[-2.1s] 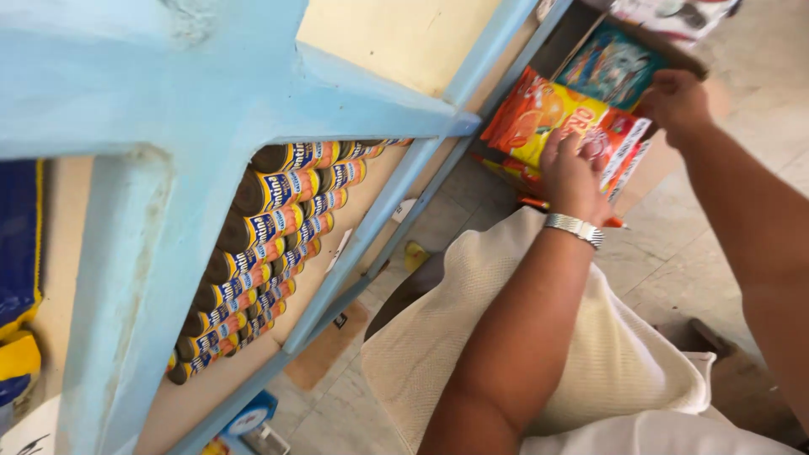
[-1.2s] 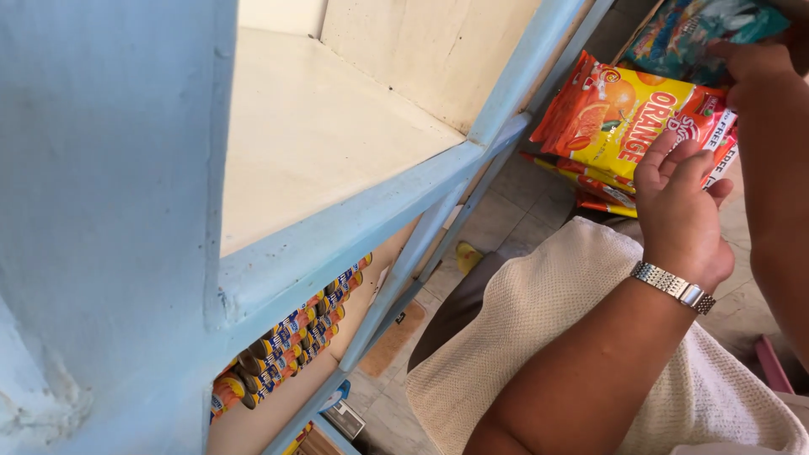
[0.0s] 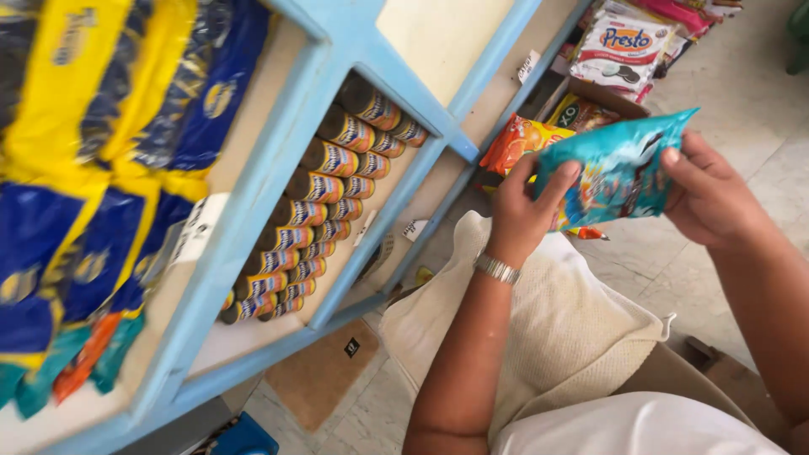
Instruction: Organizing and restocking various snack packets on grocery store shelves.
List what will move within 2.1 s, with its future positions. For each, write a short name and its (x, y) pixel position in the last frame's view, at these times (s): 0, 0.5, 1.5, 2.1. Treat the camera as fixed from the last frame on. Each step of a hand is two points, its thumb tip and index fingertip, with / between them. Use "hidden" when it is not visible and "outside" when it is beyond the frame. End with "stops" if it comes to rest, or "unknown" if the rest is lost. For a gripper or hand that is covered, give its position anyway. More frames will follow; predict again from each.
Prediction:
teal candy packet: (613, 172) (486, 313) (383, 360) (359, 366)
left hand: (572, 169)/(565, 171) (430, 327)/(434, 320) (368, 427)/(365, 391) (357, 436)/(343, 380)
right hand: (668, 156)/(650, 132) (527, 261)/(518, 255) (447, 367)/(422, 290) (450, 386)/(409, 303)

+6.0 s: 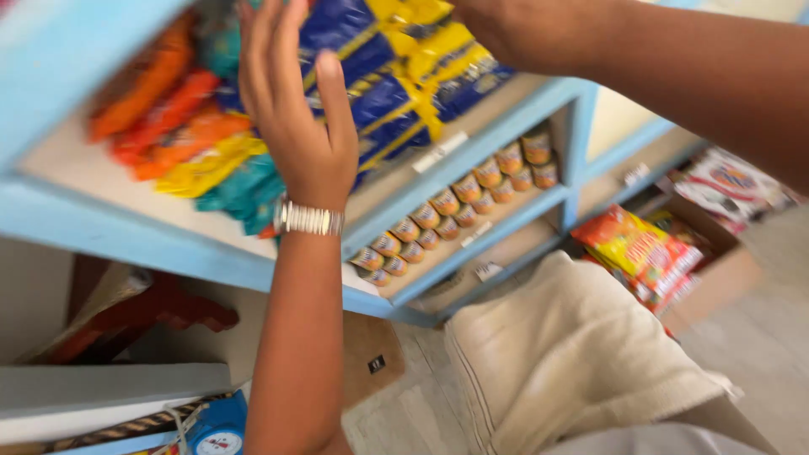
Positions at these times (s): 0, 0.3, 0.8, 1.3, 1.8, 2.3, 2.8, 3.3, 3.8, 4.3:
brown and yellow XO candy packet: (679, 230) (679, 230) (679, 230) (679, 230) (679, 230) (679, 230) (690, 225) (730, 210) (784, 237) (762, 243)
left hand: (319, 58)/(287, 14) (516, 226)/(530, 202) (651, 228)/(662, 213) (711, 217)/(709, 204) (745, 229)/(745, 216) (770, 252)/(752, 241) (768, 247)/(747, 237) (767, 248)/(744, 236) (744, 265)/(757, 226) (726, 263)/(706, 241)
right hand: (463, 23)/(472, 19) (594, 139)/(577, 128) (693, 192)/(685, 178) (715, 232)/(715, 219) (713, 256)/(715, 254) (700, 250)/(693, 253) (693, 239)/(693, 247) (728, 232)/(738, 225) (771, 273)/(773, 258) (770, 294)/(771, 254)

